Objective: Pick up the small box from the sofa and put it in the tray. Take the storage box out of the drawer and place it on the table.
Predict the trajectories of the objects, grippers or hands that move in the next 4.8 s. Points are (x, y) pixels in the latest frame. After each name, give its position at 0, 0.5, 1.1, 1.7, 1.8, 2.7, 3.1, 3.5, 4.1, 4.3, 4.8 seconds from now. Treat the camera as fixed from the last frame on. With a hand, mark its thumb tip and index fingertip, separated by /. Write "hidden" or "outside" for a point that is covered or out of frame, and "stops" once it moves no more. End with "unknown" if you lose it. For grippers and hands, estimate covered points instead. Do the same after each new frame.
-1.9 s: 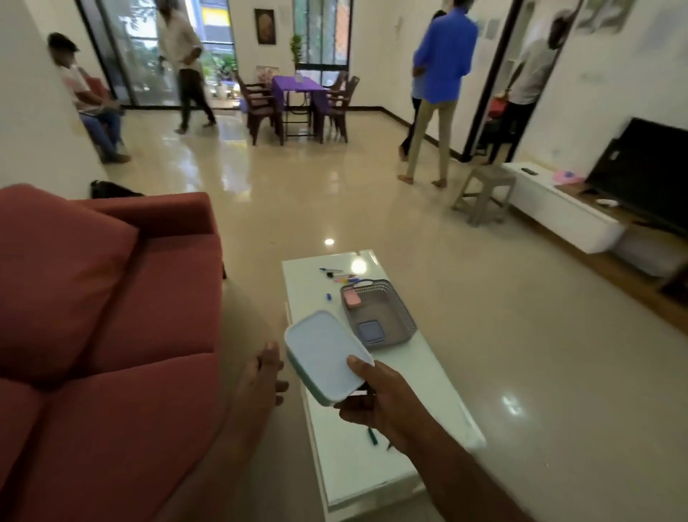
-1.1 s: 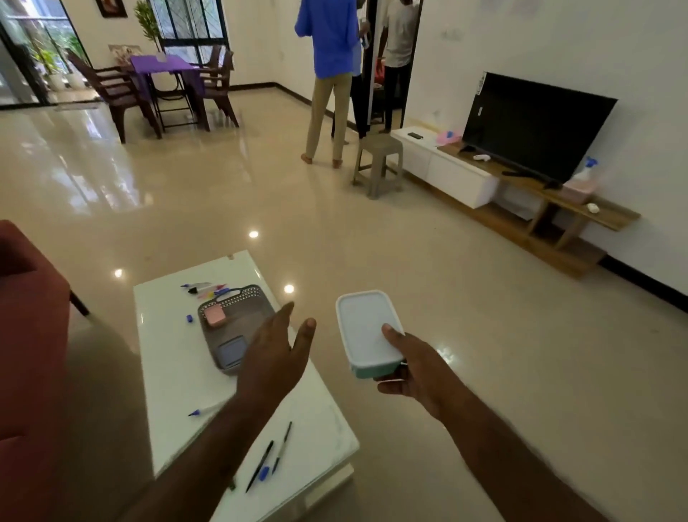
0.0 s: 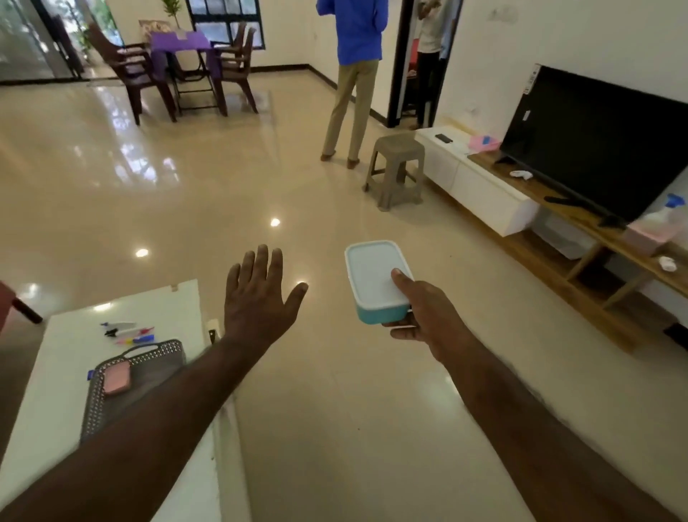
teal box with white lid: (378, 280) (285, 244) (146, 295) (107, 356) (109, 371) (116, 407) stops
left hand: (302, 285)/(273, 253) (225, 260)/(190, 252) (80, 320)/(34, 338) (59, 348)/(15, 378) (66, 357)/(21, 385) (104, 382)/(66, 409) (102, 386)/(66, 413) (113, 389)/(77, 414) (129, 329)/(100, 344) (163, 305)/(137, 315) (203, 303)/(182, 309)
right hand: (394, 272)/(394, 289) (297, 230)/(301, 246) (148, 275)/(158, 286) (107, 336)/(117, 343) (110, 353)/(116, 357) (116, 387)/(136, 392) (108, 381)/(107, 377) (107, 358)/(92, 349) (140, 311)/(126, 300) (182, 293)/(177, 286) (219, 311)/(221, 308)

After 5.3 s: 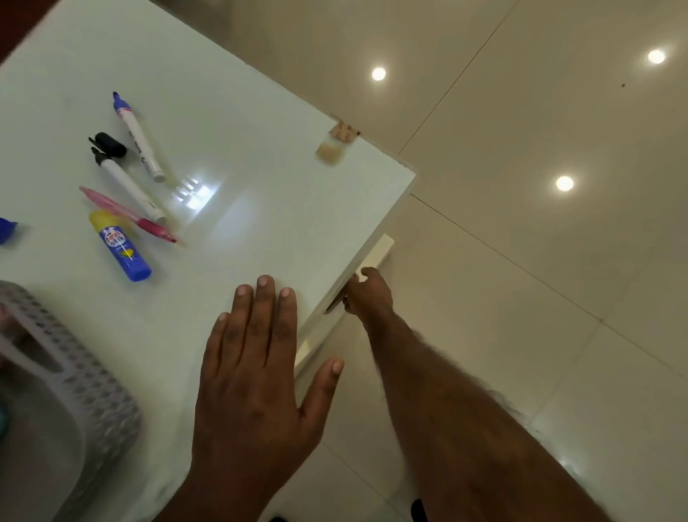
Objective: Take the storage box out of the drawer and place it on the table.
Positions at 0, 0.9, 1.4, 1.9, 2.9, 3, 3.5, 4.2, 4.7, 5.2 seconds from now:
grey plastic tray: (48, 414) (48, 414) (48, 414) (48, 414) (48, 414) (48, 414) outside outside outside outside
pink compartment storage box: (337, 301) (518, 359) (148, 141) (200, 267) (222, 266) (222, 266) (222, 266) (222, 266) (222, 266) (188, 281)
left hand: (329, 364)/(282, 292) (311, 398)/(269, 292) outside (93, 337)/(12, 280) outside outside outside outside outside outside
right hand: (343, 275)/(356, 273) (564, 395)/(535, 381) (395, 209)/(322, 203) (224, 199)/(216, 204) outside outside outside outside outside/(13, 178) (184, 251)/(199, 272)

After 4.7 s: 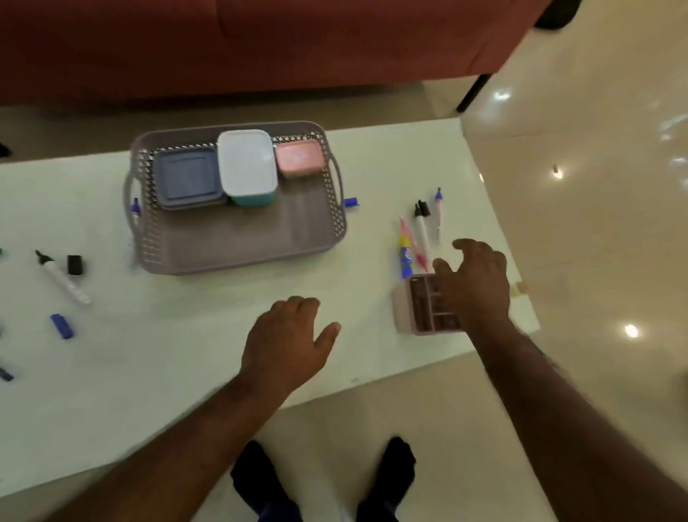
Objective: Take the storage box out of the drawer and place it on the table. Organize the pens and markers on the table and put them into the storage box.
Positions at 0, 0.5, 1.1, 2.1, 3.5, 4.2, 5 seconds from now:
pink compartment storage box: (430, 303) (435, 303) (340, 289) stops
white marker with blue tip: (440, 213) (440, 213) (440, 213) (440, 213) (358, 191) (363, 244) (356, 271)
blue marker cap: (350, 202) (350, 202) (350, 202) (350, 202) (353, 203) (349, 246) (320, 292)
left hand: (334, 323)/(314, 306) (307, 375)/(291, 315) (289, 345)/(236, 311) (268, 337)/(235, 312) (266, 335)/(245, 310) (266, 335)/(246, 311) (326, 298)/(325, 276)
right hand: (441, 261)/(456, 244) (480, 307)/(469, 314) (381, 288)/(378, 289) (454, 237)/(453, 238) (356, 203)/(358, 205) (353, 251)/(355, 242) (335, 282)/(332, 286)

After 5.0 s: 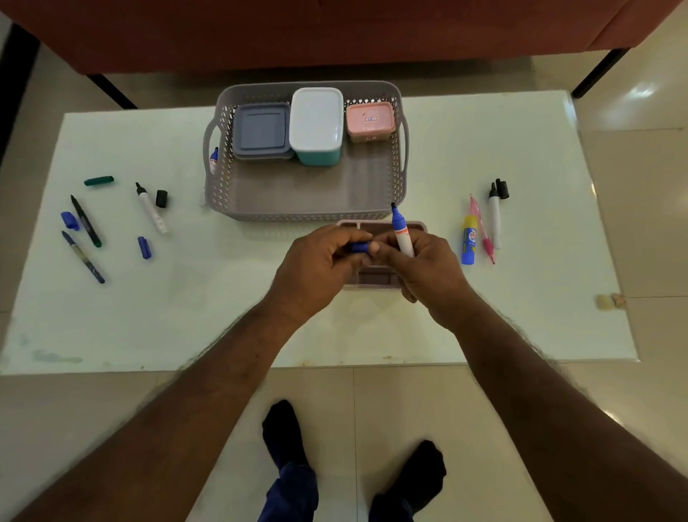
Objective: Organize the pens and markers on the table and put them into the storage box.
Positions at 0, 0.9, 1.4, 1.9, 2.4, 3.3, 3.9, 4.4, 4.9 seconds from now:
white marker with blue tip: (402, 232) (388, 264) (415, 223) (420, 227) (419, 221) stops
blue marker cap: (359, 248) (368, 252) (404, 201) (421, 214) stops
white marker with black tip: (495, 215) (495, 215) (495, 215) (495, 215) (495, 215) (515, 210) (498, 198) (497, 212) (493, 229)
black marker cap: (502, 189) (502, 189) (502, 189) (502, 189) (502, 189) (502, 189) (502, 189) (503, 210) (530, 190)
left hand: (365, 255)/(368, 233) (360, 252)/(371, 231) (383, 217)/(374, 193) (402, 264)/(389, 217) (347, 252)/(325, 231) (523, 230)/(494, 224) (508, 203)/(490, 222) (502, 213)/(481, 238) (491, 230)/(468, 240)
right hand: (376, 239)/(374, 244) (384, 258)/(384, 267) (418, 227)/(409, 227) (419, 228)/(425, 212) (497, 246)/(498, 244) (505, 231)/(512, 232) (511, 214)/(511, 194) (506, 209)/(506, 201) (555, 184)/(530, 180)

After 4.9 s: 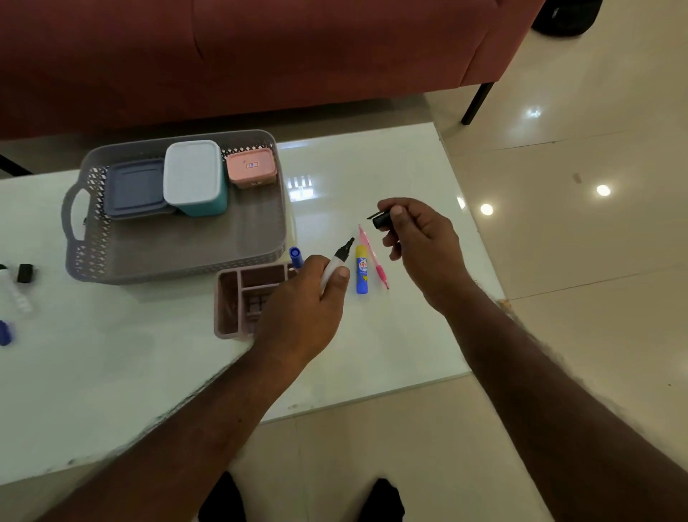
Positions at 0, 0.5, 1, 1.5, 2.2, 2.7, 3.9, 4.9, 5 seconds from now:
white marker with black tip: (335, 265) (315, 277) (289, 274) (264, 273) (278, 277) (268, 275) stops
black marker cap: (382, 220) (342, 245) (312, 251) (298, 229) (294, 260) stops
blue and yellow glue stick: (362, 270) (362, 270) (362, 270) (362, 270) (362, 270) (362, 270) (252, 284) (256, 295) (255, 296)
left hand: (344, 265)/(333, 275) (331, 272)/(324, 282) (303, 270)/(295, 296) (296, 273)/(298, 282) (287, 296)/(265, 248) (284, 324)/(260, 280) (247, 336)/(214, 285) (252, 328)/(221, 281) (254, 328)/(223, 281)
right hand: (401, 211)/(382, 210) (360, 233)/(343, 231) (328, 240)/(318, 228) (291, 247)/(291, 209) (299, 272)/(306, 262) (367, 275)/(377, 275) (242, 290)/(249, 275) (251, 291)/(245, 279) (251, 294)/(244, 280)

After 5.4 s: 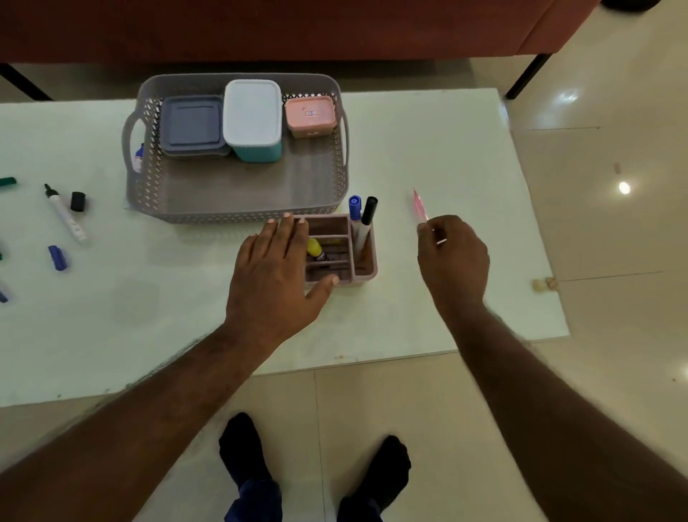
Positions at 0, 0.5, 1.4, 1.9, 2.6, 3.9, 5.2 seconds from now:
pink compartment storage box: (333, 250) (333, 250) (333, 250) (333, 250) (333, 248) (150, 269) (107, 262)
pink pen: (423, 213) (421, 214) (322, 194) (324, 208) (173, 236) stops
left hand: (331, 273)/(297, 224) (336, 270)/(303, 216) (305, 269)/(259, 221) (311, 270)/(268, 218) (284, 255)/(268, 223) (76, 286)/(69, 271) outside
right hand: (428, 224)/(431, 225) (432, 229)/(435, 223) (310, 197)/(314, 196) (319, 209)/(324, 209) (366, 247)/(377, 238) (168, 262)/(182, 250) (39, 134)/(57, 129)

